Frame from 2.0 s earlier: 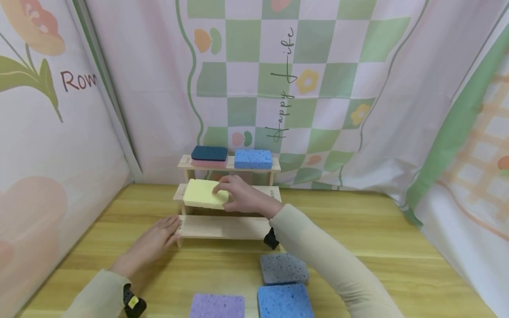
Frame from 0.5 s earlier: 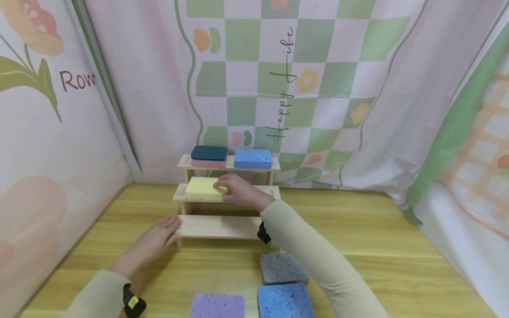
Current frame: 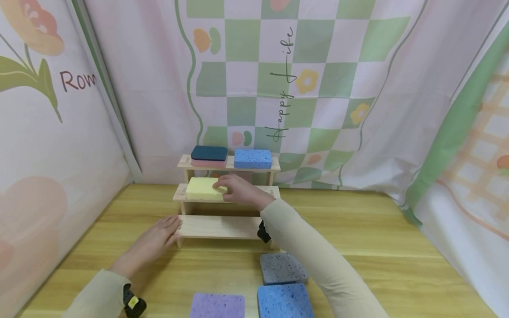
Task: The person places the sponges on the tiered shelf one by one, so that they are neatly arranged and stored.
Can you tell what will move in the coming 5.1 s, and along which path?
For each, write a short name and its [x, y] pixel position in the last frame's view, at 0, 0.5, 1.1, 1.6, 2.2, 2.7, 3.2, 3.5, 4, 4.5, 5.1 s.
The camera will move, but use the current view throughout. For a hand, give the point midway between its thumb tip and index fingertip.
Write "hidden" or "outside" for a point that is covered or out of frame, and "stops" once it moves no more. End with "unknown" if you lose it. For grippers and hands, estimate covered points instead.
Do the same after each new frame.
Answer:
right hand: [229, 192] [229, 192] [229, 192] [229, 192] [236, 200] [248, 211] [263, 219] [273, 226] [292, 244] [302, 260] [305, 267]

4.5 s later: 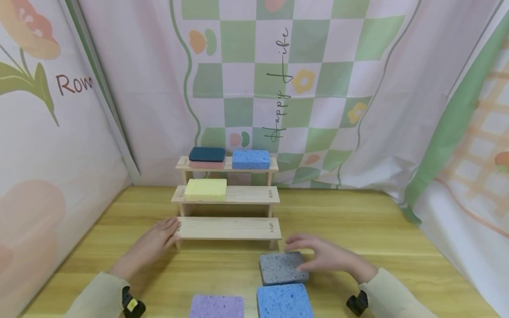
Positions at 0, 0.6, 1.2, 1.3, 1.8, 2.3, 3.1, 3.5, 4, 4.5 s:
gray speckled sponge: [283, 269] [283, 269] [283, 268] [283, 268] [284, 268] [283, 266] [279, 252] [276, 239] [268, 218] [263, 199]
right hand: [301, 260] [304, 266] [305, 269] [305, 268] [305, 268] [305, 264] [303, 251] [299, 237] [291, 218] [285, 201]

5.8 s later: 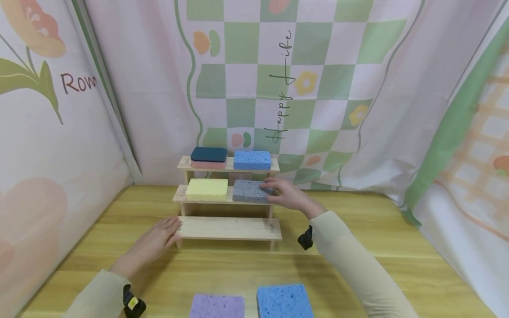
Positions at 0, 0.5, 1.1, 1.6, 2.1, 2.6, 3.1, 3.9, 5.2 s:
right hand: [273, 192] [272, 192] [271, 191] [271, 192] [271, 192] [275, 192] [283, 199] [289, 231] [293, 292]

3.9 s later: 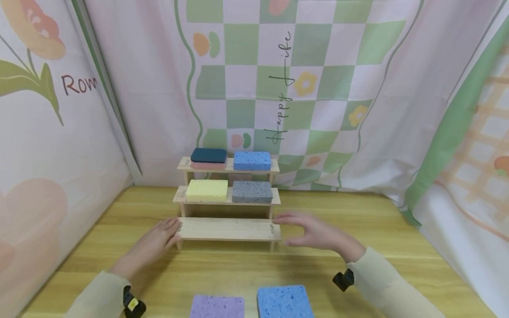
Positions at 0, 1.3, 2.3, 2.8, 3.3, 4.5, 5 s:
blue speckled sponge: [285, 305] [285, 305] [285, 305] [284, 303] [282, 298] [261, 273] [248, 265]
right hand: [288, 232] [292, 293] [295, 304] [294, 301] [295, 295] [277, 270] [264, 264]

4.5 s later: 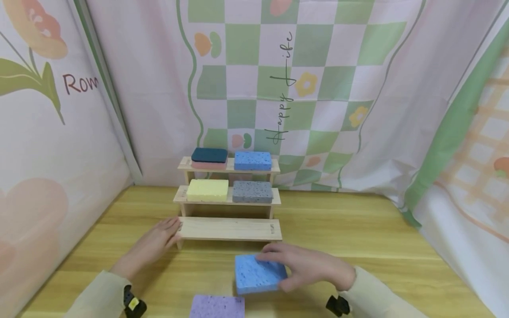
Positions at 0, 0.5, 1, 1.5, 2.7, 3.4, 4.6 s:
blue speckled sponge: [261, 273] [248, 265] [238, 256] [228, 244] [207, 231] [204, 226] hidden
right hand: [277, 270] [265, 264] [256, 255] [244, 244] [223, 232] [220, 228] unknown

